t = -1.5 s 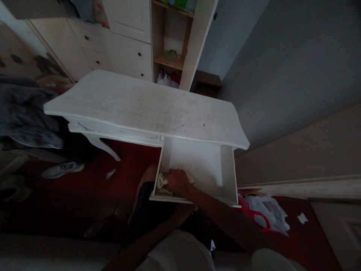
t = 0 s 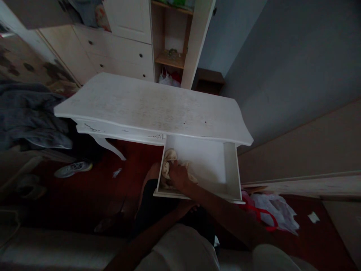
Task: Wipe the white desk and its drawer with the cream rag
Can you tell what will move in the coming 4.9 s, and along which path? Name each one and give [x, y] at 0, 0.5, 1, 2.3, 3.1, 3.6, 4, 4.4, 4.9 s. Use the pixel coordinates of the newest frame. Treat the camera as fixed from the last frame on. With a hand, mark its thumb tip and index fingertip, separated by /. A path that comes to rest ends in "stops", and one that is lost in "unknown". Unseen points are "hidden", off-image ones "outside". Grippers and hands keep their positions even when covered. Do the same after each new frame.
cream rag: [171, 167] [172, 168] [173, 151] [208, 163] [211, 157] [210, 159] [210, 160] [209, 160] [204, 170]
right hand: [170, 174]/[170, 164] [168, 171]/[169, 160] [170, 149]/[170, 141] [205, 157]/[210, 157] [210, 147]/[215, 148] [209, 150]/[213, 153] unknown

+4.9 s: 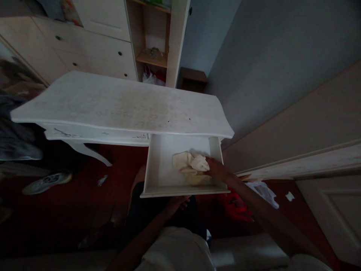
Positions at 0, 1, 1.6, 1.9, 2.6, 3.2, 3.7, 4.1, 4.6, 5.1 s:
cream rag: [192, 166] [162, 175] [164, 171] [168, 156] [175, 154] [166, 153] [167, 153] [169, 153] [168, 167] [167, 169]
right hand: [203, 173]/[203, 160] [161, 186]/[158, 186] [155, 180]/[156, 180] [162, 156]/[160, 151] [173, 155]/[176, 143] [162, 153]/[156, 140] [163, 151]/[155, 140] [165, 154]/[157, 148] [163, 172]/[157, 171] [159, 183]/[155, 185]

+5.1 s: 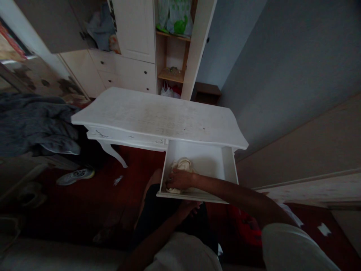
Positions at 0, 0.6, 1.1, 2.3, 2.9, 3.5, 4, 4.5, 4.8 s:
cream rag: [180, 173] [189, 172] [210, 126] [213, 127] stops
white desk drawer: [199, 172] [201, 174] [200, 173] [197, 172] [198, 171] [200, 170] [200, 164] [199, 154] [198, 150]
left hand: [198, 202]/[200, 206] [199, 204]/[200, 206] [198, 204]/[200, 206] [195, 202]/[197, 203] [195, 199]/[198, 202] [196, 196]/[201, 202] [197, 186]/[201, 188] [200, 166]/[203, 166] [199, 161]/[202, 158]
right hand: [173, 186]/[169, 188] [196, 169]/[185, 164] [219, 128]/[214, 113] [225, 132]/[224, 126] stops

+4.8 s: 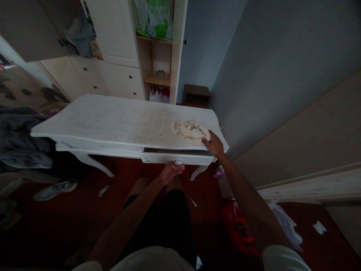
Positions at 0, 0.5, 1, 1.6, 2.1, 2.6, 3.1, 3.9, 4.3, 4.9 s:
cream rag: [191, 132] [191, 132] [191, 132] [191, 132] [186, 132] [170, 162] [142, 162] [173, 167] [195, 164] [165, 166]
left hand: [178, 169]/[181, 165] [177, 160]/[178, 156] [170, 154]/[170, 154] [128, 126]/[131, 125] [129, 128]/[132, 126] stops
right hand: [203, 137]/[207, 130] [202, 138]/[207, 130] [202, 138]/[207, 130] [203, 134]/[208, 127] [190, 136]/[195, 131] [175, 165]/[173, 155] [147, 161]/[144, 152] [181, 168]/[178, 159] [203, 164]/[200, 155] [175, 167]/[171, 154]

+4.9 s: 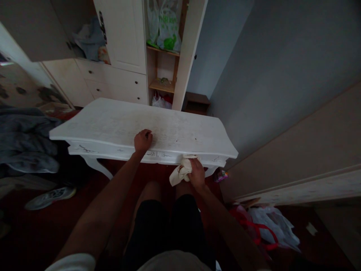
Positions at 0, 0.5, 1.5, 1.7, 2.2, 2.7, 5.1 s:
cream rag: [182, 170] [155, 170] [212, 169] [219, 161] [203, 129] [186, 133] [187, 134]
right hand: [190, 171]/[187, 158] [164, 167]/[159, 159] [220, 169]/[218, 161] [229, 164]/[229, 154] [211, 128]/[213, 121] [194, 141]/[195, 127] [221, 141]/[221, 145]

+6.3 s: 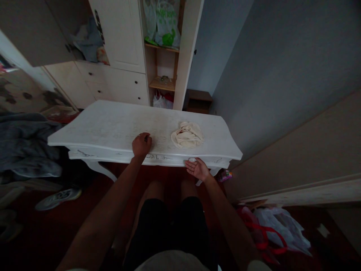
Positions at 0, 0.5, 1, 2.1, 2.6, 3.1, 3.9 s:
cream rag: [187, 135] [187, 135] [187, 135] [187, 135] [187, 135] [187, 135] [190, 144]
white desk drawer: [191, 160] [191, 161] [195, 169] [194, 188] stops
left hand: [148, 137]/[150, 135] [148, 137]/[150, 135] [148, 137]/[149, 135] [148, 136]/[149, 135] [148, 136]/[149, 135] [153, 135]/[153, 132] [189, 151]/[189, 137]
right hand: [195, 159]/[190, 161] [193, 163]/[190, 165] [195, 180]/[192, 183] [197, 217]/[191, 222] [197, 218]/[190, 223] stops

